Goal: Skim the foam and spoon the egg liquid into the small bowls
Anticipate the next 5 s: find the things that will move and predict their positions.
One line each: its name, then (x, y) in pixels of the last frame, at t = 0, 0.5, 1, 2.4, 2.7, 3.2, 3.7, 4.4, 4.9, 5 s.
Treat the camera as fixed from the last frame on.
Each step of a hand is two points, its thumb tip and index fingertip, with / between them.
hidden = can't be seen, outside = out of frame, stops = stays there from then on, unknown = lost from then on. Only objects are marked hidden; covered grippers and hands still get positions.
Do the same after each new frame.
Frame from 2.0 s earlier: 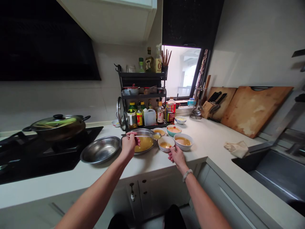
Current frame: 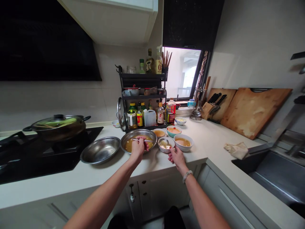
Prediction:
metal ladle: (153, 142) (137, 138) (142, 140) (150, 144) (138, 141) (140, 142) (158, 148) (151, 143) (131, 141) (130, 143)
left hand: (144, 138)/(145, 138) (130, 140)/(132, 139) (137, 145)/(140, 144) (142, 141)/(142, 140) (130, 139)/(131, 139) (136, 150)/(139, 148) (157, 151)/(159, 152) (143, 141)/(143, 140) (125, 141)/(126, 140) (124, 144)/(126, 143)

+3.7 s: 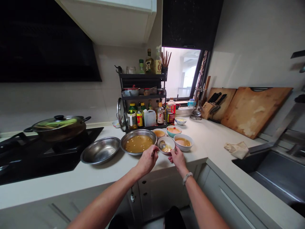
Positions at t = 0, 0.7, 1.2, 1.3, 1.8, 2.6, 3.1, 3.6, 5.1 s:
metal ladle: (158, 148) (151, 143) (131, 141) (129, 143) (145, 145) (157, 148) (153, 145) (137, 140) (160, 147)
left hand: (156, 151)/(159, 152) (143, 141)/(143, 140) (124, 141)/(126, 140) (124, 144)/(126, 143) (139, 150)/(143, 150) (150, 144)/(151, 145) (145, 142)/(145, 141) (127, 139)/(128, 138) (154, 145)/(156, 146)

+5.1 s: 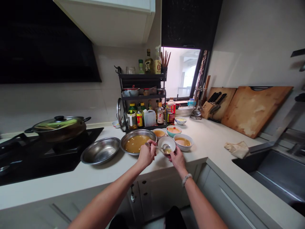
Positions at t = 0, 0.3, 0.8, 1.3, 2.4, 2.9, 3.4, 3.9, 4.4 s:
metal ladle: (159, 147) (156, 147) (149, 142) (133, 145) (161, 149) (155, 146) (140, 142) (126, 144) (129, 142)
left hand: (154, 145)/(156, 146) (148, 143)/(149, 142) (140, 139)/(140, 138) (128, 148)/(131, 148) (160, 150)/(163, 151) (148, 142)/(148, 141) (129, 140)/(130, 138) (117, 144)/(119, 143) (125, 148)/(128, 147)
right hand: (171, 151)/(173, 144) (171, 151)/(173, 144) (171, 151)/(172, 145) (171, 152)/(173, 145) (172, 152)/(174, 144) (171, 151)/(173, 145) (171, 148)/(171, 145) (170, 147)/(171, 145) (193, 147)/(195, 145)

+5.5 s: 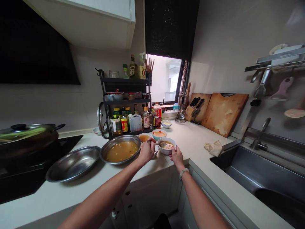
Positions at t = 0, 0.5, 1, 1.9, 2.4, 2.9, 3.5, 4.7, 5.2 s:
metal ladle: (158, 144) (155, 143) (143, 140) (126, 141) (156, 143) (154, 144) (140, 141) (153, 141) (154, 144)
left hand: (153, 142)/(156, 143) (146, 139)/(147, 138) (133, 136)/(135, 136) (120, 146)/(122, 144) (152, 144)/(155, 144) (146, 140)/(148, 139) (130, 138)/(131, 137) (150, 142)/(152, 142) (147, 139)/(147, 139)

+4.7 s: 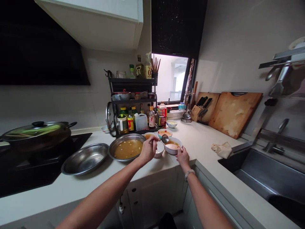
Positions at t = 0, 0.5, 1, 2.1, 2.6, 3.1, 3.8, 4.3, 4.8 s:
metal ladle: (159, 140) (160, 143) (151, 140) (149, 140) (164, 144) (158, 142) (128, 141) (119, 145) (135, 139)
left hand: (156, 141)/(158, 142) (153, 138)/(153, 138) (143, 136)/(143, 137) (143, 140)/(145, 141) (162, 143)/(164, 144) (151, 138)/(152, 137) (119, 139)/(121, 138) (116, 147)/(119, 146) (129, 140)/(132, 140)

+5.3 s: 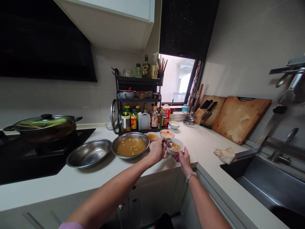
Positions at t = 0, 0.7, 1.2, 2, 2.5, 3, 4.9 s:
metal ladle: (165, 142) (162, 143) (150, 139) (131, 137) (164, 142) (163, 143) (163, 141)
left hand: (165, 142)/(167, 143) (155, 138)/(156, 138) (142, 135)/(143, 135) (127, 143)/(129, 142) (161, 143)/(163, 143) (156, 139)/(157, 139) (159, 140)/(161, 141)

